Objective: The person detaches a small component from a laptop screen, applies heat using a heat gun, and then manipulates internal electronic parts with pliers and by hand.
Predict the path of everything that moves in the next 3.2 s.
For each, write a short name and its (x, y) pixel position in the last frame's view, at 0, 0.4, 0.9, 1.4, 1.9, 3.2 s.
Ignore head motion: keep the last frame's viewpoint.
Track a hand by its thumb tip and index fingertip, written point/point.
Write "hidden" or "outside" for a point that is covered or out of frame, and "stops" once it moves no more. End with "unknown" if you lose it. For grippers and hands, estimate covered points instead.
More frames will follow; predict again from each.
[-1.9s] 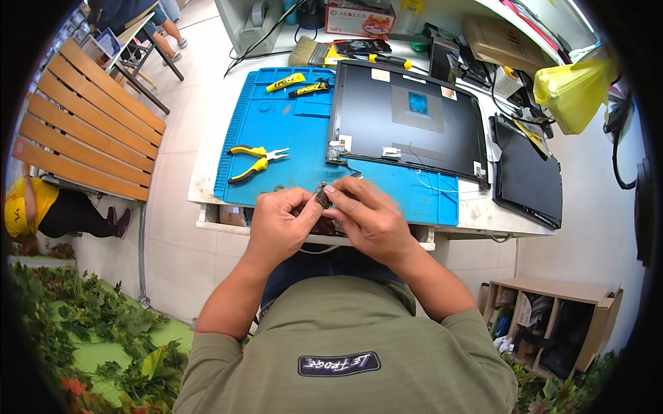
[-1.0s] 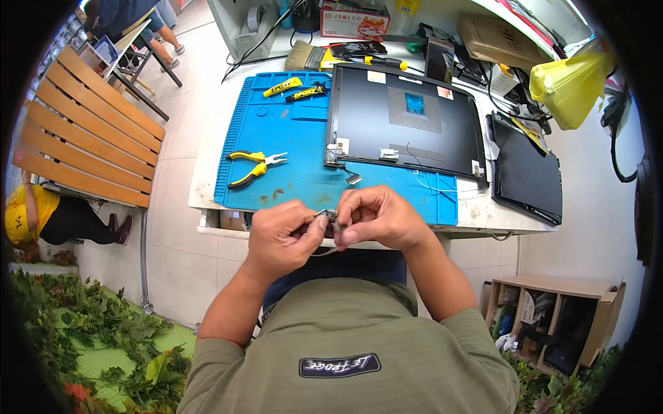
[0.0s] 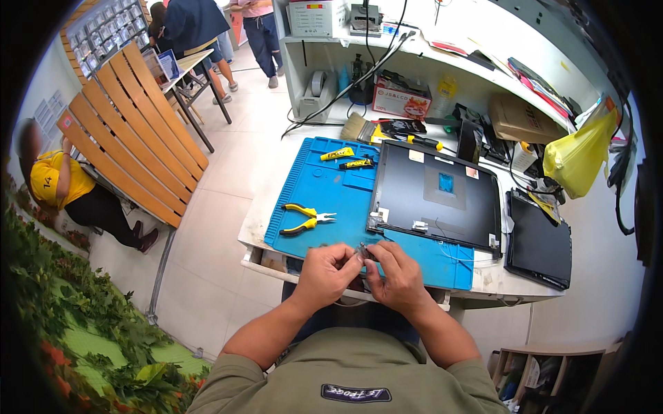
small metal laptop hinge: (364, 253) (380, 248) (384, 264) (383, 263) (382, 270) hidden
left hand: (362, 256)/(359, 266) (367, 263)/(366, 271) (375, 274)/(365, 284) (380, 276)/(373, 287) (376, 275)/(367, 291) (157, 403)/(63, 342)
right hand: (367, 262)/(373, 246) (390, 251)/(380, 256) (394, 263)/(388, 266) (392, 266)/(391, 262) (386, 274)/(387, 268) (573, 339)/(598, 290)

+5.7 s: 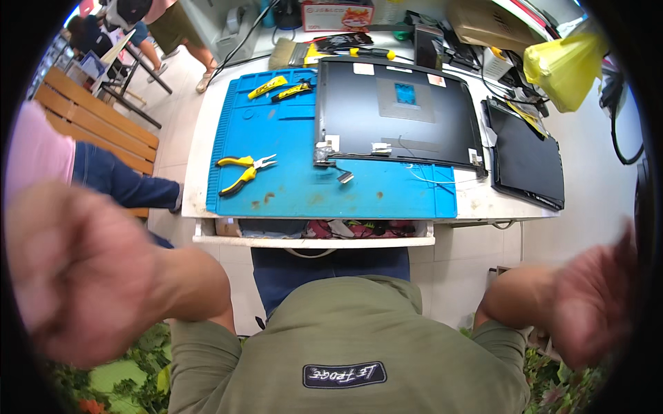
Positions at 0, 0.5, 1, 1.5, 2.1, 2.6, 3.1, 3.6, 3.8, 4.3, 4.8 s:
small metal laptop hinge: hidden (373, 236) (352, 220) (353, 234) (348, 215) (346, 214) (352, 220) (346, 216) (343, 211) (344, 207) (340, 205)
left hand: (39, 284)/(57, 302) (363, 245)/(356, 246) (349, 228)/(342, 233) (341, 230)/(345, 226) (342, 222)/(332, 229) (343, 225)/(332, 231) (341, 226)/(337, 230) (339, 221)/(340, 223) (335, 221)/(338, 221) (334, 209)/(331, 229) (324, 197)/(340, 222)

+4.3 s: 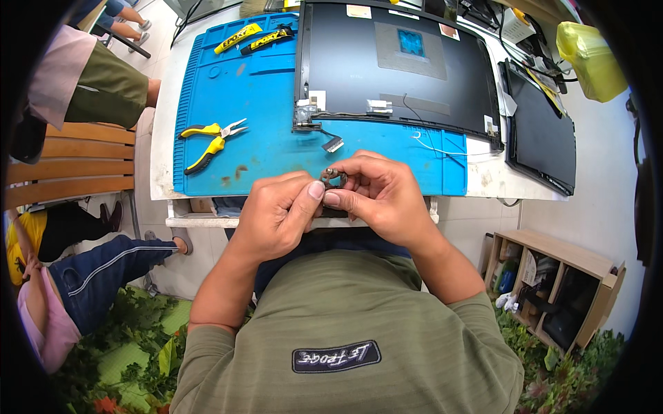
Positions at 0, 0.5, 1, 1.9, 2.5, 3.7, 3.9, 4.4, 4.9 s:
small metal laptop hinge: (331, 179) (326, 179) (327, 184) (328, 184) (334, 190) (312, 181) (320, 187) (334, 190) (331, 204)
left hand: (318, 184)/(316, 207) (305, 171)/(326, 199) (309, 186)/(330, 186) (314, 178)/(320, 165) (318, 186)/(326, 182) (306, 184)/(297, 197) (313, 189)/(305, 199) (317, 207)/(313, 205) (317, 208)/(306, 213)
right hand: (328, 199)/(324, 171) (328, 199)/(336, 165) (330, 202)/(338, 175) (334, 202)/(337, 178) (349, 174)/(346, 185) (323, 208)/(320, 189) (329, 207)/(330, 185) (364, 190)/(350, 182) (342, 238)/(333, 204)

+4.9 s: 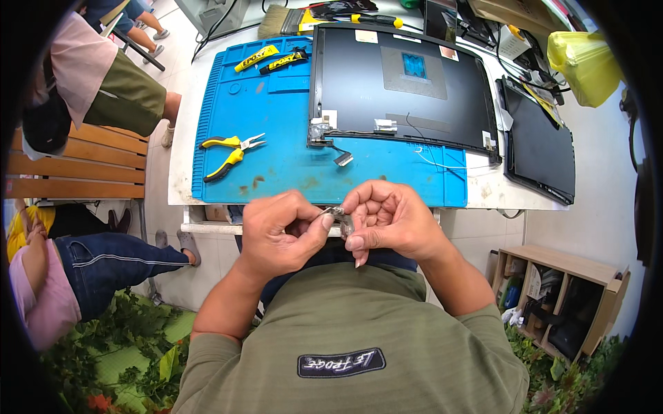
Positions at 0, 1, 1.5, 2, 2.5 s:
small metal laptop hinge: (340, 217) (340, 217) (343, 211) (281, 147) (282, 175)
left hand: (328, 217)/(318, 221) (328, 219)/(322, 218) (333, 224)/(327, 231) (272, 140)/(261, 143) outside
right hand: (351, 243)/(343, 213) (372, 222)/(345, 211) (341, 241)/(340, 219) (429, 160)/(432, 118) outside

